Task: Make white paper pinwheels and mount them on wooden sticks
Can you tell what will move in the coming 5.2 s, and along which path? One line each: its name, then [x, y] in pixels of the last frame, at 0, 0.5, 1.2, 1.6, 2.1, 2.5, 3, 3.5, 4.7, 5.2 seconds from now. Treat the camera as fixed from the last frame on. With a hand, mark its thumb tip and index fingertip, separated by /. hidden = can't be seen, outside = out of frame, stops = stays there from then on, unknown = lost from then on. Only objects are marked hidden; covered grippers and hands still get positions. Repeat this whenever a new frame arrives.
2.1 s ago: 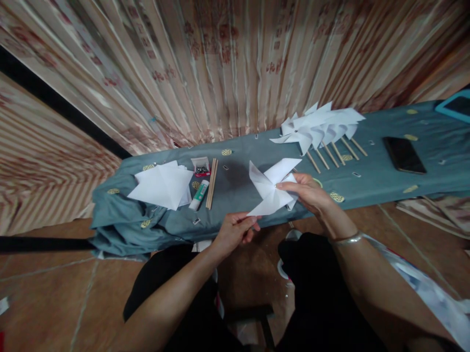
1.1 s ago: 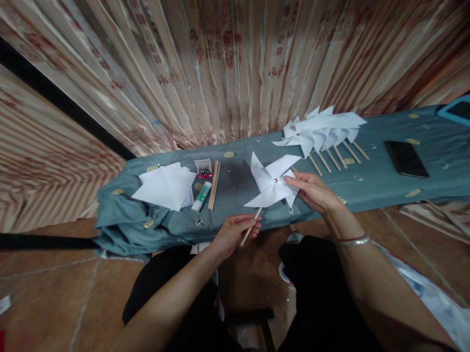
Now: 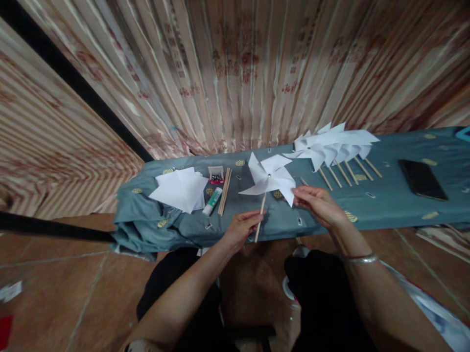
right hand: [291, 191]/[291, 195] [287, 193]/[288, 199] [277, 198]/[278, 205] [273, 199]/[273, 208] [266, 205]/[271, 214] [302, 181]/[302, 188] [300, 182]/[302, 184] [295, 186]/[297, 190] [276, 196]/[276, 200] [270, 199]/[271, 206]

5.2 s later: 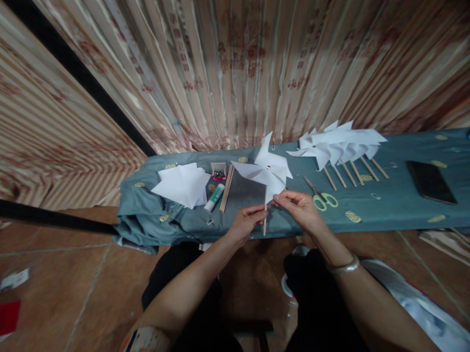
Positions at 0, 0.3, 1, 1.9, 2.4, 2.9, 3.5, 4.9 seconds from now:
white paper pinwheel on a wooden stick: [268, 168] [269, 168] [277, 173] [269, 169] [267, 169] [268, 169] [271, 170] [278, 170]
left hand: [273, 213]/[270, 207] [273, 212]/[271, 207] [278, 220]/[276, 215] [273, 213]/[271, 208] [273, 213]/[271, 208] [274, 213]/[272, 209] [276, 214]/[273, 208] [280, 214]/[278, 210]
right hand: [273, 197]/[274, 204] [270, 198]/[273, 206] [300, 181]/[301, 183] [289, 188]/[290, 192] [283, 191]/[284, 197] [280, 194]/[280, 199] [272, 197]/[273, 205] [308, 176]/[311, 179]

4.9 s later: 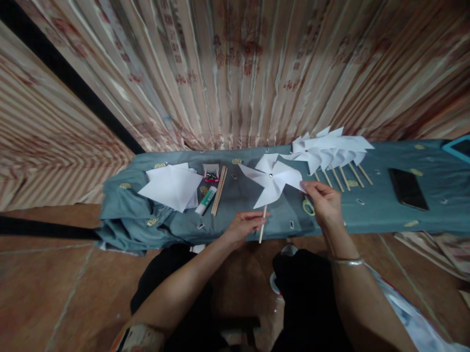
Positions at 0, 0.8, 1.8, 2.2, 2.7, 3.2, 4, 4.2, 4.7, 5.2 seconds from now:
white paper pinwheel on a wooden stick: [271, 176] [264, 170] [265, 169] [262, 164] [259, 156] [259, 156] [298, 146] [300, 148] [299, 150] [298, 153]
left hand: [271, 221]/[269, 216] [269, 213]/[268, 209] [272, 211]/[268, 208] [270, 206]/[267, 204] [270, 198]/[267, 193] [272, 199]/[269, 193] [269, 202]/[266, 194] [271, 203]/[267, 195] [271, 203]/[268, 196] [267, 206]/[264, 198]
right hand: [300, 183]/[302, 185] [285, 190]/[286, 194] [267, 197]/[269, 204] [267, 199]/[270, 207] [261, 207]/[262, 209] [264, 206]/[265, 209] [309, 184]/[311, 190] [312, 183]/[313, 187] [310, 183]/[312, 187] [310, 186]/[314, 190]

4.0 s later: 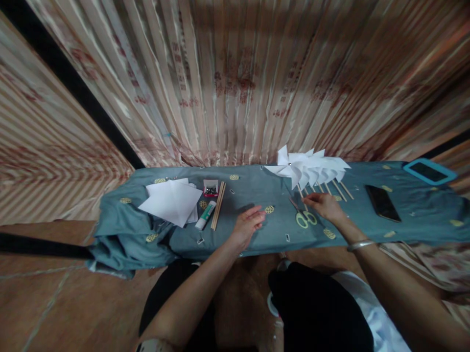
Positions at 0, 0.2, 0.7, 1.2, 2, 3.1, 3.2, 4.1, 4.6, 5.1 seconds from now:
square white paper sheet: [171, 201] [171, 201] [171, 201] [171, 201] [171, 201] [175, 201] [175, 201] [260, 217] [261, 214] [254, 210]
left hand: [267, 216]/[264, 208] [269, 217]/[265, 209] [270, 217]/[266, 211] [266, 219]/[263, 212] [229, 222]/[233, 222] [174, 221]/[178, 222] [172, 219]/[176, 219] [242, 232]/[249, 232] [247, 229]/[251, 220] [254, 238]/[260, 226]
right hand: [302, 200]/[304, 204] [304, 198]/[305, 202] [302, 198]/[304, 202] [302, 201]/[306, 204] [239, 218]/[237, 221] [237, 219]/[236, 221] [237, 218]/[235, 219] [282, 225]/[280, 225] [273, 213]/[269, 212] [260, 203]/[256, 204]

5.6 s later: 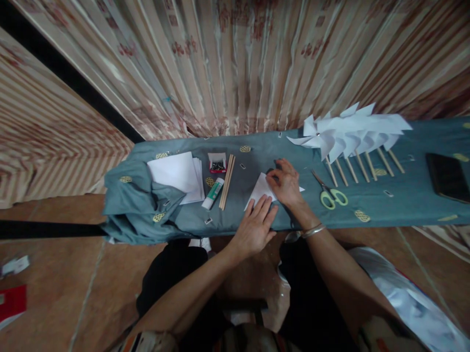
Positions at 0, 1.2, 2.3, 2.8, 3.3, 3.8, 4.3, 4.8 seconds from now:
square white paper sheet: [265, 191] [264, 190] [271, 189] [271, 192] [270, 194] [270, 193] [275, 194] [271, 193]
right hand: [269, 177]/[265, 178] [269, 178]/[266, 178] [282, 192]/[289, 177] [301, 188]/[310, 174] [289, 188]/[289, 179] [282, 193]/[287, 182] [297, 188]/[298, 190] [281, 211]/[278, 207]

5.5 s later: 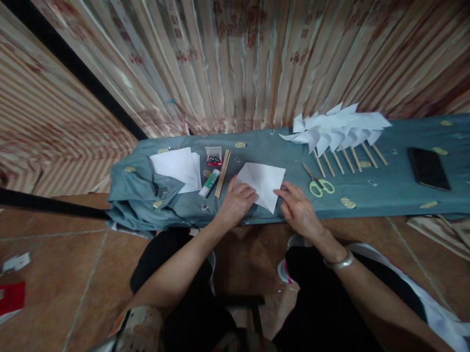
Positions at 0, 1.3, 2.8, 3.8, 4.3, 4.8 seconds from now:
left hand: [255, 199]/[258, 199] [249, 191]/[249, 177] [263, 219]/[265, 197] [262, 220]/[265, 197] stops
right hand: [282, 200]/[271, 192] [277, 187]/[278, 191] [276, 184]/[278, 188] [270, 195]/[275, 176] [298, 194]/[298, 176] [274, 209]/[263, 198]

